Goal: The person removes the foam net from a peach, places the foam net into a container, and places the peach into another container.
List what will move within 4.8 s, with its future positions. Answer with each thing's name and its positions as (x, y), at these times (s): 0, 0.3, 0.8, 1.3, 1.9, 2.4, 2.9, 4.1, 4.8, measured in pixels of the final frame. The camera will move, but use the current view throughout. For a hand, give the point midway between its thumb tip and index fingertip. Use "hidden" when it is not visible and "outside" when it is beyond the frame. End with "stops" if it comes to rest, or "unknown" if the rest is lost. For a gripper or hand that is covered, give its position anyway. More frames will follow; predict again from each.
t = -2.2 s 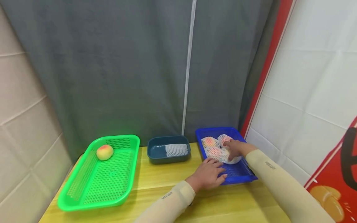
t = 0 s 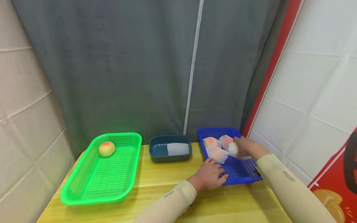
yellow-pink peach: (234, 149) (236, 148) (234, 147) (224, 147) (195, 156) (179, 163) (172, 167) (168, 181) (168, 181)
white foam net: (234, 149) (235, 148) (233, 147) (223, 147) (194, 156) (177, 163) (170, 167) (167, 182) (166, 181)
left hand: (227, 177) (226, 177) (226, 178) (208, 166) (176, 164) (159, 163) (159, 163) (162, 166) (162, 170)
right hand: (238, 151) (240, 151) (238, 150) (225, 151) (196, 158) (178, 166) (172, 170) (168, 184) (166, 182)

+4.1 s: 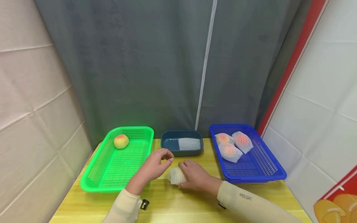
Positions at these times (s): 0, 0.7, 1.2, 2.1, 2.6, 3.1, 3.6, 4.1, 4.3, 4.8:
yellow-pink peach: (179, 176) (178, 175) (181, 174) (181, 174) (181, 171) (186, 160) (185, 160) (183, 161) stops
white foam net: (177, 176) (177, 175) (180, 175) (180, 174) (180, 171) (184, 160) (184, 160) (182, 161) stops
right hand: (178, 178) (177, 177) (181, 167) (180, 174) (180, 172) (185, 162) (183, 163) (180, 164) stops

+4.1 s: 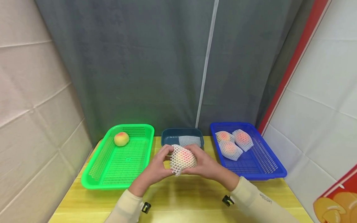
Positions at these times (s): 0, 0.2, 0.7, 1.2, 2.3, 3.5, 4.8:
yellow-pink peach: (184, 159) (184, 159) (183, 160) (177, 156) (173, 157) (167, 154) (166, 154)
white foam net: (182, 159) (182, 160) (182, 160) (183, 155) (188, 157) (187, 132) (184, 142)
left hand: (177, 164) (178, 164) (179, 164) (176, 159) (176, 158) (168, 154) (167, 154)
right hand: (181, 162) (180, 163) (180, 163) (184, 159) (188, 159) (192, 135) (186, 146)

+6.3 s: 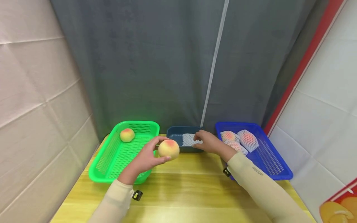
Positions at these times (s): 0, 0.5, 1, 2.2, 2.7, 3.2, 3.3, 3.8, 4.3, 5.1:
yellow-pink peach: (168, 150) (166, 148) (154, 145) (137, 130) (138, 129) (141, 131) (141, 131) (142, 135) stops
left hand: (170, 151) (166, 150) (154, 144) (137, 129) (135, 127) (138, 131) (138, 131) (138, 135) (138, 134) (165, 139)
right hand: (193, 145) (196, 162) (197, 173) (198, 181) (198, 182) (199, 184) (199, 184) (199, 186) (198, 187) (198, 183)

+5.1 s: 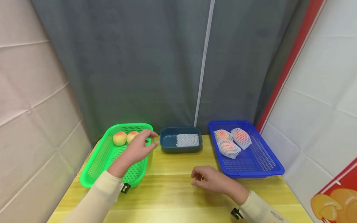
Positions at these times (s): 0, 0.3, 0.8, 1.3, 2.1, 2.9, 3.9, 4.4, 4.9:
left hand: (158, 141) (174, 163) (180, 174) (187, 169) (214, 162) (238, 166) (237, 170) stops
right hand: (192, 183) (193, 182) (193, 182) (203, 170) (230, 159) (239, 151) (227, 144) (224, 147) (222, 148)

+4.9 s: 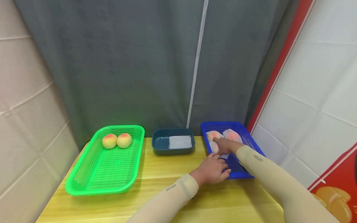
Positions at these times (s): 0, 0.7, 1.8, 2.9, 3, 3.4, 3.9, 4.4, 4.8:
peach wrapped in white foam net: (218, 148) (220, 143) (204, 147) (177, 162) (176, 164) (174, 176) (172, 180) (173, 179) (174, 177)
left hand: (229, 172) (229, 171) (182, 160) (160, 158) (159, 158) (160, 160) stops
right hand: (214, 149) (220, 144) (202, 150) (175, 166) (175, 168) (173, 178) (171, 183) (172, 181) (174, 177)

